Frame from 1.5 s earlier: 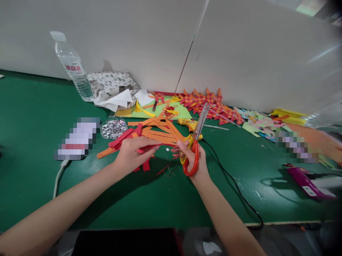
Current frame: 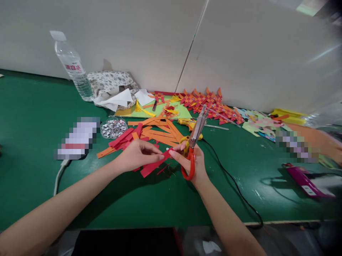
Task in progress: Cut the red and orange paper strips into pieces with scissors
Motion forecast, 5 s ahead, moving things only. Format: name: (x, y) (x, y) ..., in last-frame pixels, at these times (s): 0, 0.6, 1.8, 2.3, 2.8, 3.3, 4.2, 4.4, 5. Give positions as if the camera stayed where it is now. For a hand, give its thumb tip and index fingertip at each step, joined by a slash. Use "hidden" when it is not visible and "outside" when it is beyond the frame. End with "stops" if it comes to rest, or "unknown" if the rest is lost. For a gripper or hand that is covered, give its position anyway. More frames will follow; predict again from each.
red and yellow handled scissors: (193, 142) (201, 138) (188, 143) (198, 139) (194, 139) (173, 153) (173, 153) (172, 153) (174, 149)
red paper strip: (156, 164) (167, 151) (159, 167) (168, 157) (165, 162) (152, 134) stops
left hand: (164, 158)/(164, 158) (158, 159)/(160, 152) (167, 162)/(161, 161) (165, 171)/(164, 167) (167, 168)/(163, 164) (158, 138)/(153, 141) stops
right hand: (170, 153)/(182, 150) (180, 144)/(191, 143) (167, 155)/(180, 149) (177, 145)/(188, 144) (173, 147)/(184, 146) (162, 159)/(173, 150) (161, 161)/(174, 156) (160, 162)/(174, 157) (162, 156)/(175, 156)

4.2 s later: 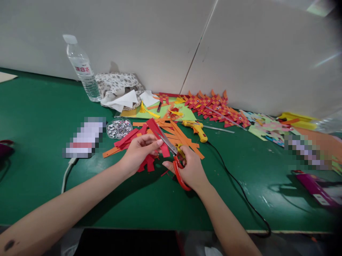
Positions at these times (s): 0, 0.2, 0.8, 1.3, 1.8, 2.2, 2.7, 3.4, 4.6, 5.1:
red and yellow handled scissors: (177, 155) (177, 155) (179, 152) (176, 155) (176, 155) (189, 143) (190, 140) (185, 142) (201, 140) (199, 141)
red paper strip: (159, 137) (159, 137) (159, 137) (159, 138) (159, 138) (160, 140) (144, 133) hidden hidden hidden
left hand: (164, 142)/(160, 144) (164, 142)/(160, 143) (164, 141)/(159, 144) (164, 143)/(159, 144) (165, 143)/(160, 144) (162, 146)/(158, 142) (149, 137)/(147, 127) (162, 150)/(157, 153) (165, 150)/(166, 146) (161, 148)/(160, 145)
right hand: (165, 163)/(179, 158) (164, 164)/(178, 160) (167, 158)/(180, 158) (166, 163)/(177, 157) (164, 164)/(180, 162) (182, 147)/(190, 151) (191, 147)/(196, 145) (189, 146)/(192, 146) (183, 146)/(194, 147) (179, 151)/(190, 151)

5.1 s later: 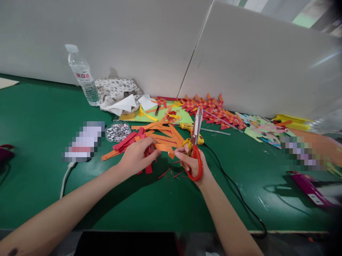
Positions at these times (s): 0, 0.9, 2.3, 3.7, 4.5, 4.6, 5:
red and yellow handled scissors: (194, 143) (198, 143) (194, 144) (210, 142) (194, 144) (192, 145) (198, 144)
orange paper strip: (164, 148) (164, 156) (163, 155) (175, 135) (158, 150) (157, 149) (161, 147)
left hand: (158, 150)/(157, 147) (164, 161)/(154, 163) (161, 151)/(145, 155) (170, 170)/(174, 158) (164, 149)/(162, 149) stops
right hand: (175, 153)/(186, 153) (177, 153)/(189, 152) (175, 156)/(185, 153) (185, 147)/(197, 147) (170, 160)/(183, 156) (169, 160)/(181, 156) (176, 151)/(188, 151)

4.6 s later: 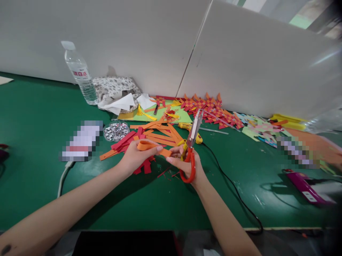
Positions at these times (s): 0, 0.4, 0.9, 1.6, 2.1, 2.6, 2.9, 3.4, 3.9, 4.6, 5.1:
red and yellow handled scissors: (191, 144) (196, 143) (198, 143) (201, 142) (199, 143) (192, 143) (189, 145) (191, 144) (184, 147) (188, 145) (188, 145)
orange paper strip: (156, 149) (160, 146) (162, 146) (166, 144) (166, 146) (163, 151) (162, 153) (164, 148) (161, 155) (165, 147) (165, 146)
left hand: (163, 148)/(159, 148) (163, 149)/(161, 149) (163, 147)/(161, 148) (156, 139)/(154, 140) (157, 142)/(154, 144) (157, 143)/(153, 145) (154, 136)/(153, 138) (161, 147)/(156, 146) (159, 150)/(154, 149) (167, 163)/(167, 166) (167, 163)/(168, 165)
right hand: (168, 160)/(180, 155) (175, 150)/(186, 151) (177, 149)/(188, 149) (181, 146)/(191, 149) (179, 149)/(190, 150) (173, 155)/(184, 154) (171, 159)/(182, 155) (172, 157)/(182, 153) (167, 164)/(178, 158) (167, 157)/(180, 154) (168, 156)/(180, 154)

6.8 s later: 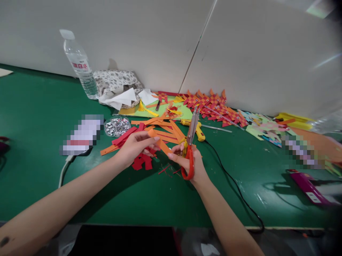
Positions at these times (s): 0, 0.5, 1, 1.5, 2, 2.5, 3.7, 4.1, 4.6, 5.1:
red and yellow handled scissors: (190, 142) (193, 141) (193, 141) (193, 141) (189, 143) (173, 148) stops
orange paper strip: (160, 143) (162, 142) (162, 141) (160, 138) (155, 135) (146, 125) stops
left hand: (161, 139)/(157, 142) (156, 132)/(153, 136) (154, 129)/(152, 135) (169, 151)/(164, 151) (167, 147)/(162, 148) (156, 137)/(156, 134) (159, 140)/(156, 138) stops
right hand: (168, 155)/(182, 151) (170, 155)/(183, 149) (170, 155)/(182, 149) (172, 153)/(182, 149) (171, 150)/(181, 149) (166, 157)/(177, 149) (167, 157)/(176, 149) (167, 157)/(176, 149) (167, 158)/(176, 151) (165, 157)/(177, 156)

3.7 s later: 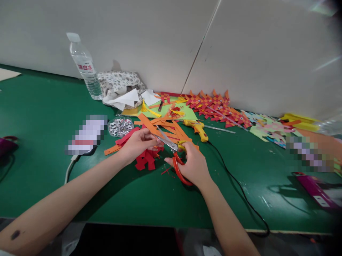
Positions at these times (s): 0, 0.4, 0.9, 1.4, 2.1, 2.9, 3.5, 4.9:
orange paper strip: (150, 127) (147, 128) (148, 127) (148, 127) (150, 127) (151, 127) (153, 131) (155, 132)
left hand: (162, 141)/(159, 139) (162, 140)/(159, 140) (162, 142)/(161, 140) (161, 140)/(160, 139) (160, 136)/(158, 136) (161, 138)/(159, 137) (163, 140)/(161, 140) (158, 133)/(153, 134)
right hand: (170, 158)/(179, 149) (170, 158)/(179, 150) (170, 158)/(179, 152) (168, 158)/(180, 157) (169, 158)/(180, 157) (167, 159)/(181, 160) (168, 159)/(181, 160) (168, 158)/(179, 157)

